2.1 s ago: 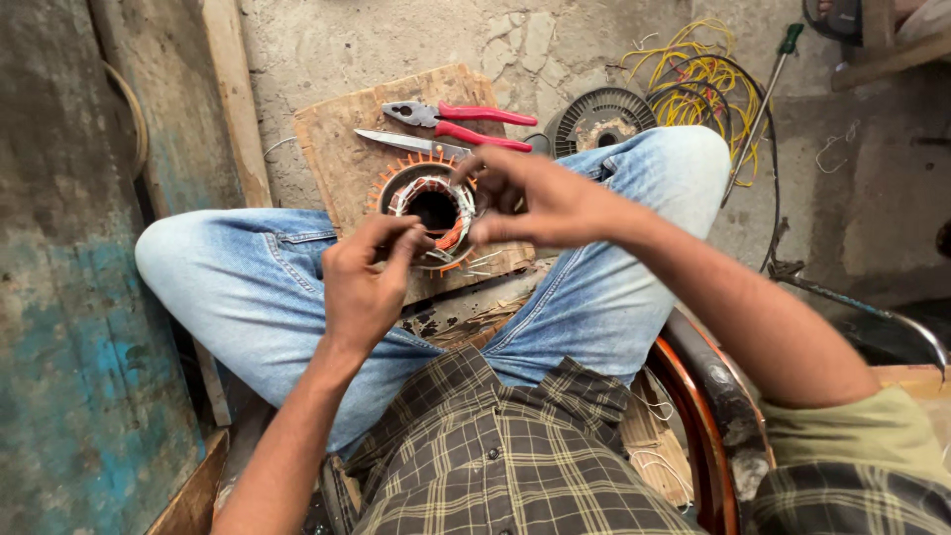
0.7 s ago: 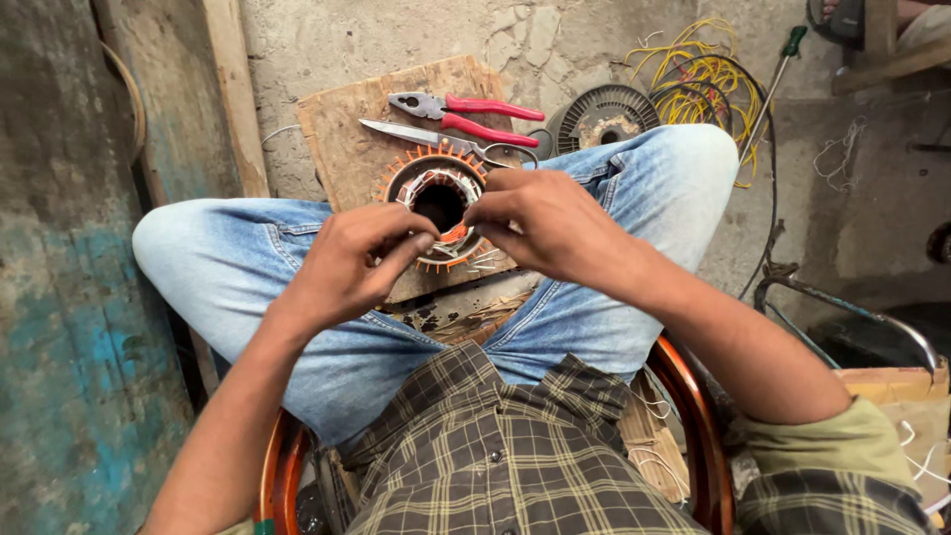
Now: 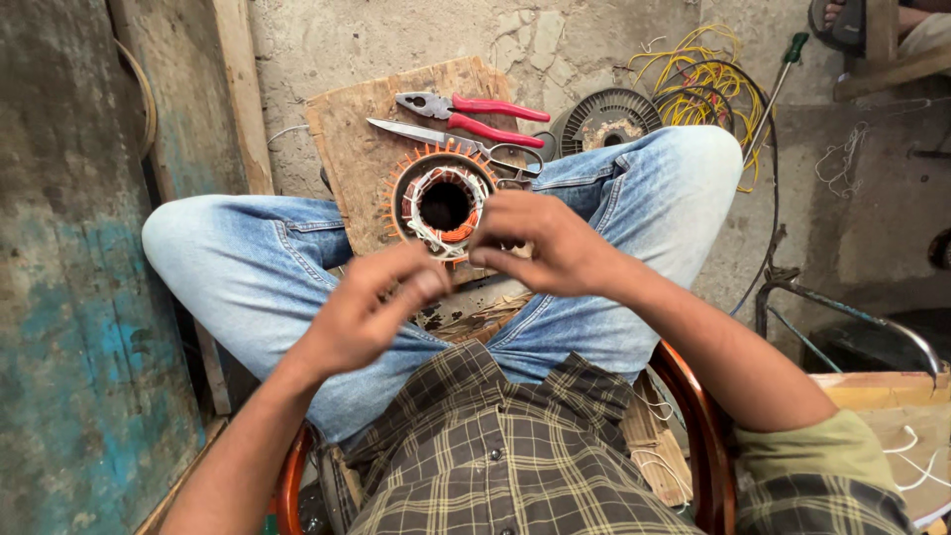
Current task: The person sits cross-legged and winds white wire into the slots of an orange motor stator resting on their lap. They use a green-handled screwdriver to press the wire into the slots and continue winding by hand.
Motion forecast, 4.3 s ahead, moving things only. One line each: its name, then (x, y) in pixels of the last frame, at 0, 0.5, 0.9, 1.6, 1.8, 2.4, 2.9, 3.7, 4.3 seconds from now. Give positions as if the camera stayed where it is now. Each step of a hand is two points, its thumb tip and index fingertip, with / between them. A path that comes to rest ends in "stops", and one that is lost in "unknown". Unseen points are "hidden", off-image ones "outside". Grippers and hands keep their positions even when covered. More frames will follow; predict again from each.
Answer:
white binding wire: (450, 259) (397, 216) (421, 233) (460, 229) (460, 236) (442, 168) (488, 223) (538, 262) (547, 270)
left hand: (438, 283)/(440, 291) (310, 181)/(336, 194) (414, 217)/(373, 158) (460, 270)/(446, 224) (454, 273)/(444, 227) (449, 272)/(445, 227) (450, 277)/(444, 233) (454, 267)/(437, 227) (474, 275)/(449, 236)
right hand: (476, 259)/(481, 246) (458, 262)/(448, 225) (433, 231)/(430, 229) (488, 236)/(486, 240) (497, 251)/(496, 254) (466, 162)/(461, 169) (530, 238)/(520, 246) (602, 238)/(585, 245) (610, 275)/(591, 277)

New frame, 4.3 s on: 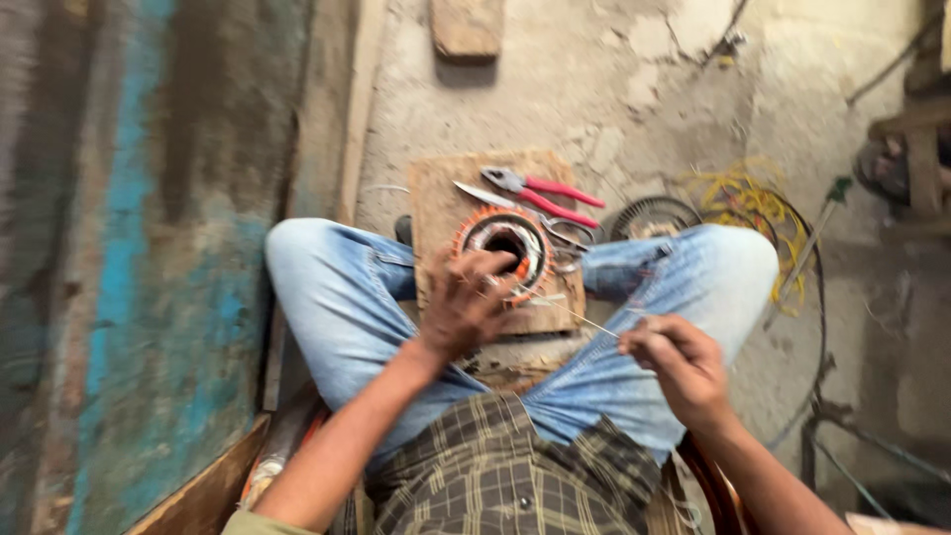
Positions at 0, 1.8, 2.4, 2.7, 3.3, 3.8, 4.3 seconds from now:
white binding wire: (594, 324) (580, 272) hidden hidden hidden hidden hidden
green-handled screwdriver: hidden hidden hidden (689, 171) (499, 289) (485, 289) (472, 289)
left hand: (528, 315)/(514, 275) (591, 303)/(572, 301) (587, 280)/(577, 281) (585, 279)/(578, 281) (579, 272)/(575, 274) (580, 284)/(570, 287) (579, 281)/(571, 285)
right hand: (654, 337)/(635, 337) outside (593, 268)/(598, 267) (644, 258)/(633, 253) (529, 318)/(512, 328) (545, 330)/(510, 356) (485, 347)/(467, 369)

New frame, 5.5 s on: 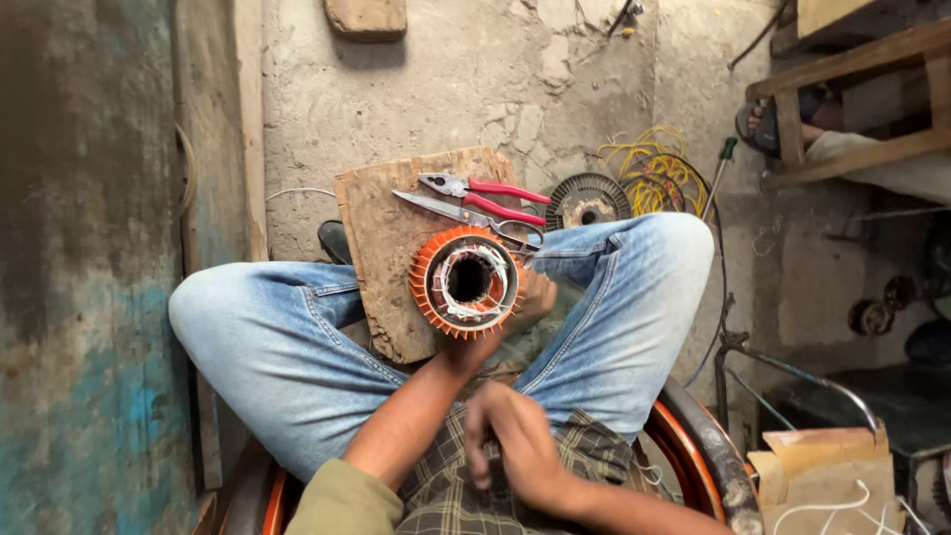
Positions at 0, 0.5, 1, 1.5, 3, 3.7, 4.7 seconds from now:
white binding wire: hidden hidden hidden hidden hidden (517, 326) (590, 317)
green-handled screwdriver: hidden (685, 345) (508, 310) (517, 305) hidden hidden hidden
left hand: (538, 286)/(531, 294) (536, 280)/(528, 290) (536, 283)/(527, 290) (540, 281)/(530, 289) (553, 329)/(542, 328) (619, 359)/(605, 366) (510, 304)/(467, 283)
right hand: (515, 391)/(492, 415) (552, 372)/(529, 374) (559, 354)/(555, 345) (595, 320)/(564, 282) unknown

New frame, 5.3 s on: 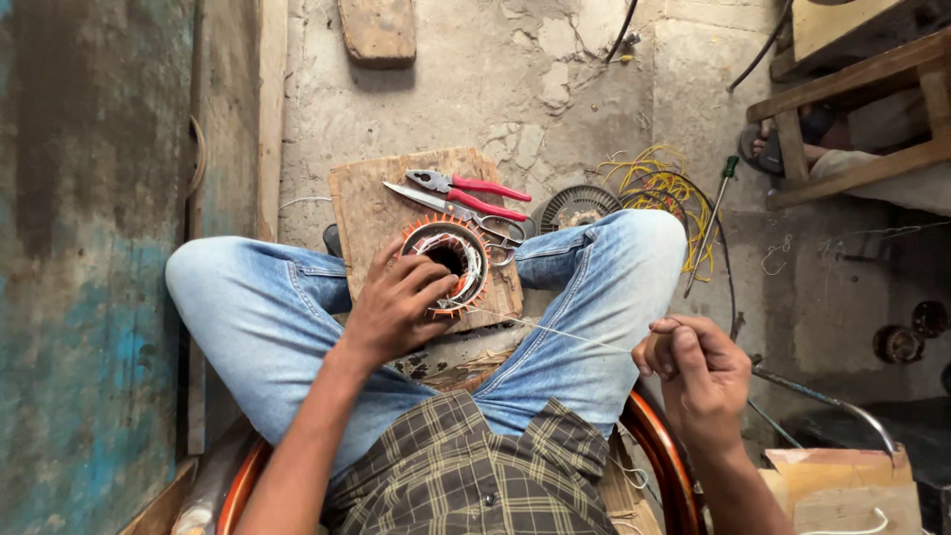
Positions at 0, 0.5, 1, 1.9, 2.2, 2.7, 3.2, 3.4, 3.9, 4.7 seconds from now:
white binding wire: (565, 334) (544, 331) (547, 329) (546, 362) (542, 356) (466, 300) (461, 302) (462, 301) hidden hidden
left hand: (450, 324)/(451, 280) (456, 319)/(413, 305) (446, 323)/(437, 333) (546, 383)/(546, 366) (525, 364)/(533, 360) (522, 343)/(521, 324) (519, 341)/(518, 324) (518, 345)/(519, 327) (506, 334)/(505, 306) (479, 313)/(471, 298)
right hand: (686, 340)/(659, 332) (669, 342)/(644, 333) (654, 356)/(636, 340) (568, 377)/(561, 356) (558, 357)/(556, 341) (496, 267)/(476, 248) (489, 270)/(466, 245) (492, 277)/(467, 252) (478, 286)/(486, 276) (470, 283)/(459, 272)

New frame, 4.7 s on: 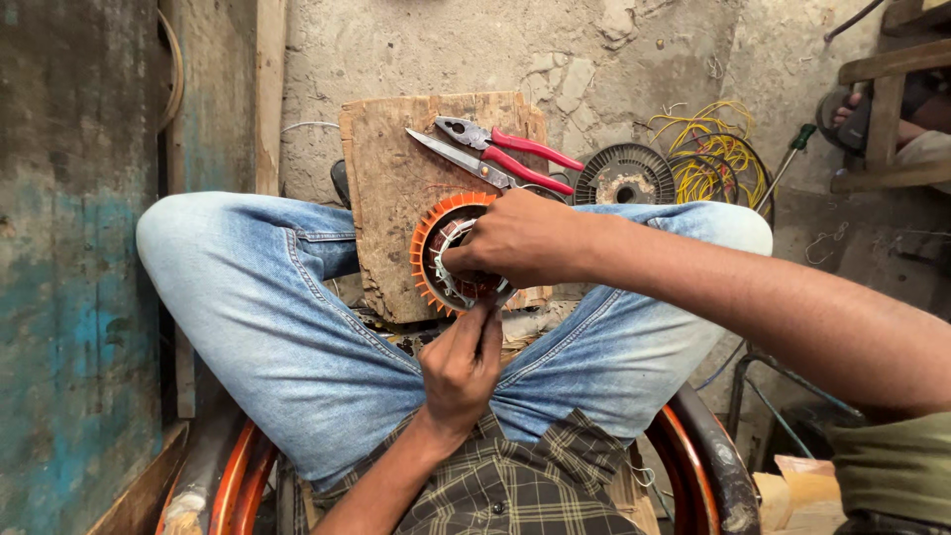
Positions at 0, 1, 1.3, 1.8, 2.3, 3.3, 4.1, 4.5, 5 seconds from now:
white binding wire: hidden (475, 309) (484, 303) (485, 315) (479, 312) (512, 298) (510, 292) (465, 308) (485, 291)
left hand: (494, 315)/(487, 299) (492, 316)/(486, 302) (492, 318)/(487, 306) (484, 325)/(471, 303) (490, 329)/(470, 293) (496, 331)/(502, 308) (494, 329)/(503, 311) (513, 341)/(525, 325) (482, 316)/(463, 275)
right hand: (486, 276)/(474, 263) (506, 293)/(492, 277) (505, 325)/(494, 302) (497, 326)/(494, 309) (491, 323)/(494, 312) (543, 287)/(541, 294) (534, 308)/(532, 299) (518, 318)/(480, 305) (506, 305)/(498, 300)

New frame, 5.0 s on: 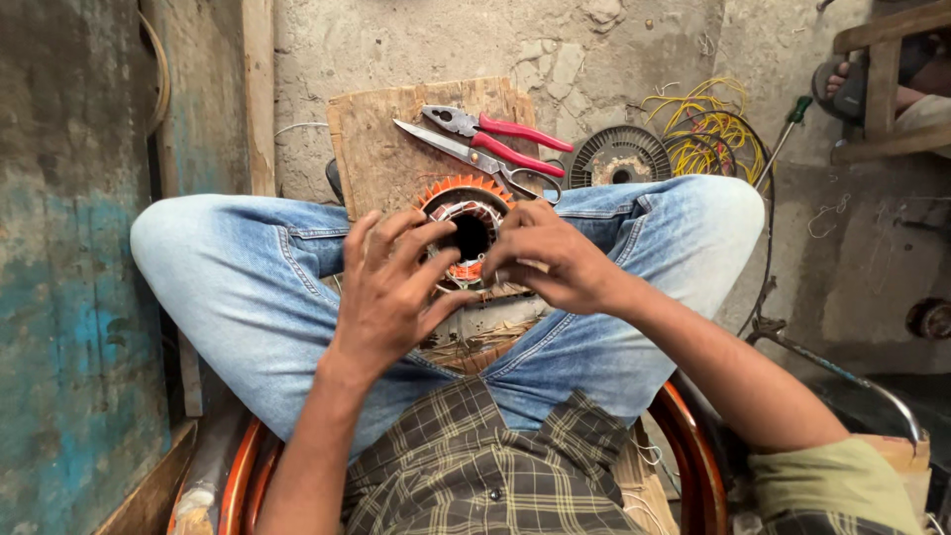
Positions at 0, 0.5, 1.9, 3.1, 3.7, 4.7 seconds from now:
white binding wire: (478, 273) (480, 278) (493, 290) (508, 301) (474, 307) (496, 297)
left hand: (476, 299)/(455, 258) (474, 318)/(463, 263) (463, 313)/(460, 261) (474, 305)/(475, 278) (469, 302)/(473, 279) (467, 300)/(470, 275)
right hand: (500, 287)/(491, 281) (500, 290)/(493, 280) (507, 306)/(503, 305) (516, 309)/(523, 275) (479, 334)/(478, 325) (560, 401)/(562, 402)

